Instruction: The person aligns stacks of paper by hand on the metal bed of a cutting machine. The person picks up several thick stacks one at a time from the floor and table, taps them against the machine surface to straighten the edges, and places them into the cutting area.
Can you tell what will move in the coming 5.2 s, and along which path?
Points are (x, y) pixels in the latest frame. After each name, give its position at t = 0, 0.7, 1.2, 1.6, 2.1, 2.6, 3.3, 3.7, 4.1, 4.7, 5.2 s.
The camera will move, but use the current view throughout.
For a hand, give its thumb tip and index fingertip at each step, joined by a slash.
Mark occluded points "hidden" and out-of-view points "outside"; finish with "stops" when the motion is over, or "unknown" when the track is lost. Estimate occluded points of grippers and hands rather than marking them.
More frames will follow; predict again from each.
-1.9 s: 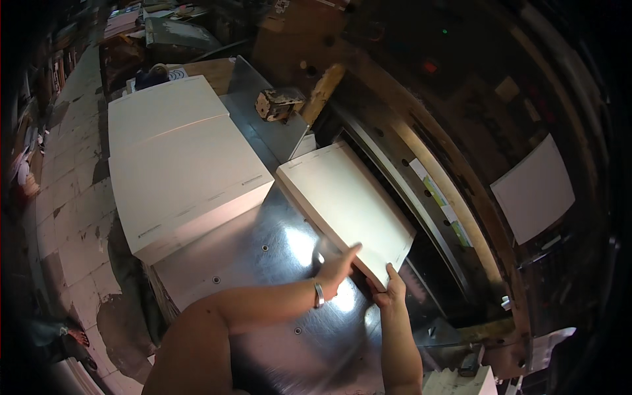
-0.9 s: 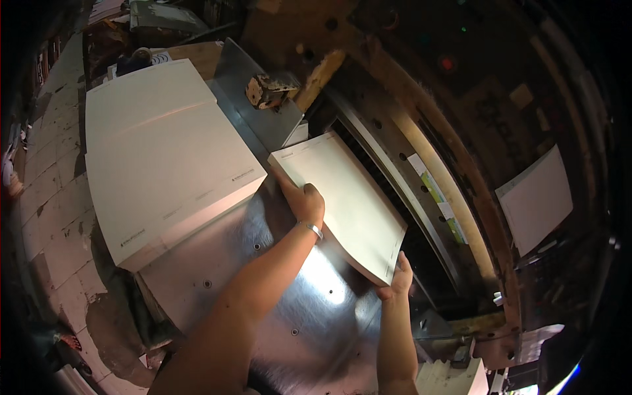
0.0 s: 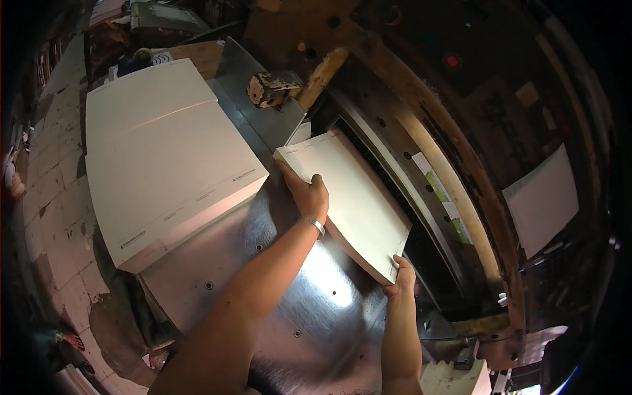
left hand: (309, 179)/(278, 161) (308, 183)/(276, 162) (311, 179)/(280, 162) (311, 180)/(277, 164) (307, 178)/(277, 162) (305, 180)/(276, 165) (309, 179)/(277, 162) (318, 186)/(296, 176) (330, 220)/(324, 219) (329, 212)/(327, 219) (330, 210)/(329, 220)
right hand: (395, 254)/(386, 250) (390, 256)/(383, 252) (391, 255)/(384, 251) (390, 255)/(383, 251) (394, 257)/(396, 252) (363, 282)/(404, 262) (366, 278)/(406, 262) (365, 274)/(408, 259) (363, 276)/(408, 260) (360, 277)/(408, 262) (398, 273)/(418, 269)

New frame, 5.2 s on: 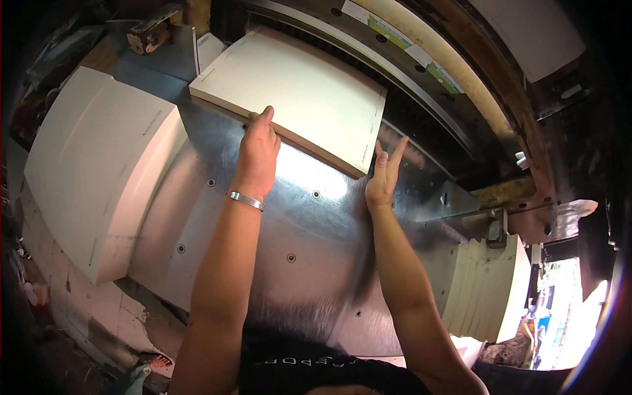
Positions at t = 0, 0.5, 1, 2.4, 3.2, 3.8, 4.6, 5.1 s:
thick stack of white paper: (296, 97) (297, 96) (294, 98) (276, 97) (304, 92) stops
left hand: (264, 107)/(273, 118) (272, 113)/(275, 112) (273, 114)/(273, 107) (271, 118)/(276, 98) (246, 105)/(266, 99) (298, 208)/(301, 162) (295, 206)/(298, 173) (292, 208)/(296, 177)
right hand: (385, 149)/(409, 138) (379, 150)/(402, 138) (384, 152)/(405, 138) (279, 93)/(286, 70) (357, 330)/(383, 306) (430, 344)/(458, 341) (483, 334)/(502, 332) (479, 334)/(498, 333)

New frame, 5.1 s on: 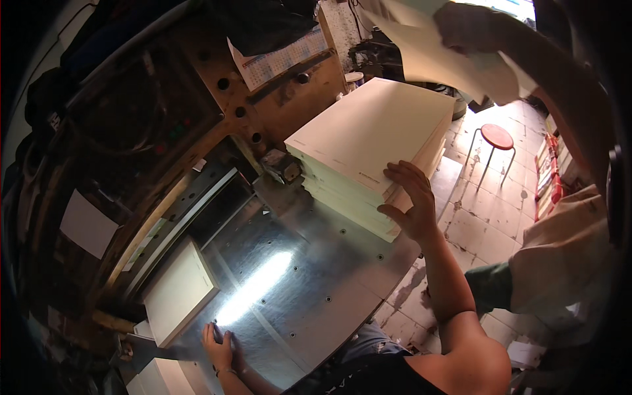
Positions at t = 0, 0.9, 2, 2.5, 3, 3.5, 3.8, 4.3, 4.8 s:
thick stack of white paper: (449, 54) (449, 54) (449, 54) (449, 54) (449, 54) (375, 108) (376, 105) (373, 102) (365, 110)
left hand: (229, 333)/(212, 323) (230, 332)/(214, 323) (231, 332)/(214, 323) (231, 332)/(214, 323) (229, 333)/(213, 324) (240, 295)/(222, 279) (338, 246)/(329, 205) (390, 213)/(375, 163) (393, 211)/(374, 160)
right hand: (380, 207)/(390, 172) (421, 211)/(436, 192) (438, 197)/(452, 182) (411, 174)/(422, 138) (401, 167)/(388, 135) (390, 167)/(386, 143) (390, 158)/(388, 141) (387, 143)/(388, 127) (387, 153)/(379, 105)

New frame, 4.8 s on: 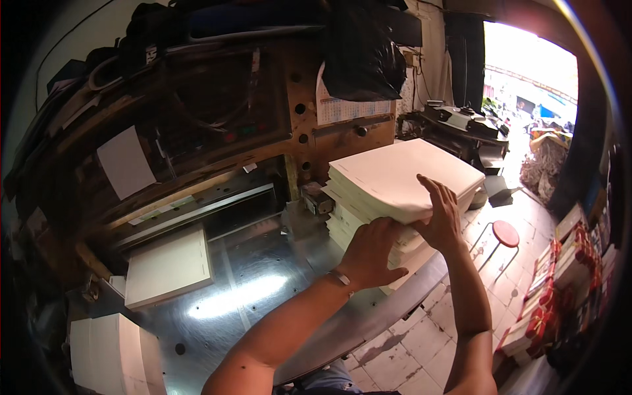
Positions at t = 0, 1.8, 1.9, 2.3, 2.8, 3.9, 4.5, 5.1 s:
thick stack of white paper: (407, 178) (218, 371) (213, 375) (213, 369) (213, 359) (214, 353) (230, 350) (217, 358)
left hand: (403, 264)/(402, 218) (191, 377)/(176, 369) (197, 383)/(182, 377) (202, 388)/(186, 384) (201, 391)/(185, 388) (196, 390)/(180, 384) (223, 392)/(209, 381) (219, 394)/(188, 390)
right hand: (413, 217)/(421, 177) (279, 259)/(266, 260) (270, 276)/(256, 274) (290, 280)/(269, 275) (296, 273)/(281, 282) (286, 317)/(259, 312) (296, 328)/(293, 320) (298, 328)/(296, 318)

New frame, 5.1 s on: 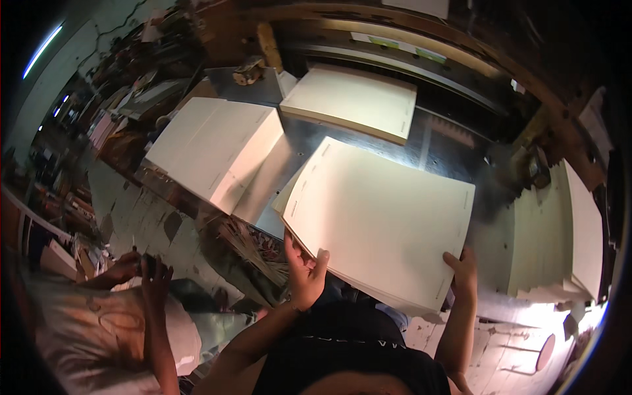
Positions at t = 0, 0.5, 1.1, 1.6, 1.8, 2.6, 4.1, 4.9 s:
thick stack of white paper: (381, 226) (380, 228) (395, 235) (395, 232) (397, 235) (401, 226) (434, 229) (409, 224)
left hand: (325, 254)/(295, 228) (264, 246)/(299, 242) (316, 259)/(328, 265) (308, 251)/(326, 257) (310, 248)/(328, 251) (322, 245)/(337, 241) (387, 280)/(405, 260) (323, 227)/(327, 216)
right hand: (446, 253)/(448, 241) (461, 242)/(460, 224) (476, 240)/(472, 223) (476, 236)/(470, 216) (477, 224)/(473, 200) (480, 208)/(487, 180) (439, 242)/(436, 209) (504, 223)/(508, 205)

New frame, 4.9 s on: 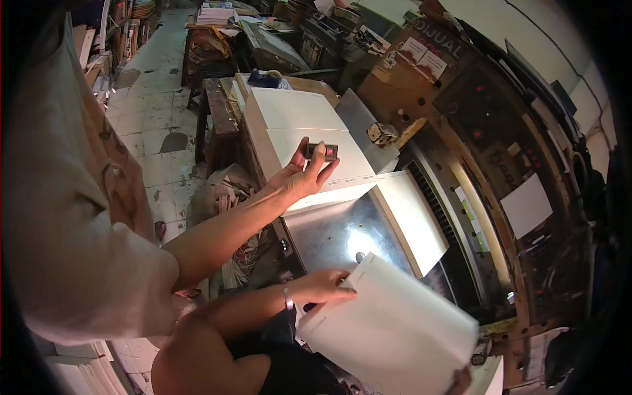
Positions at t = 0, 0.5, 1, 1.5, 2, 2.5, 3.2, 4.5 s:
thick stack of white paper: (393, 331) (374, 326) (366, 318) (380, 332) (397, 308) (417, 303) (416, 309) (416, 309)
left hand: (354, 294)/(353, 287) (349, 290)/(341, 279) (363, 277)/(355, 273) (368, 306)/(382, 284) (400, 262)/(383, 269) (383, 271)/(391, 242) (380, 255)/(376, 258) (388, 272)/(392, 250)
right hand: (443, 368)/(449, 361) (405, 376)/(419, 373) (408, 370)/(412, 367) (413, 354)/(428, 351) (418, 381)/(421, 377) (422, 380)/(425, 376) (424, 378)/(425, 376) (432, 373)/(425, 371)

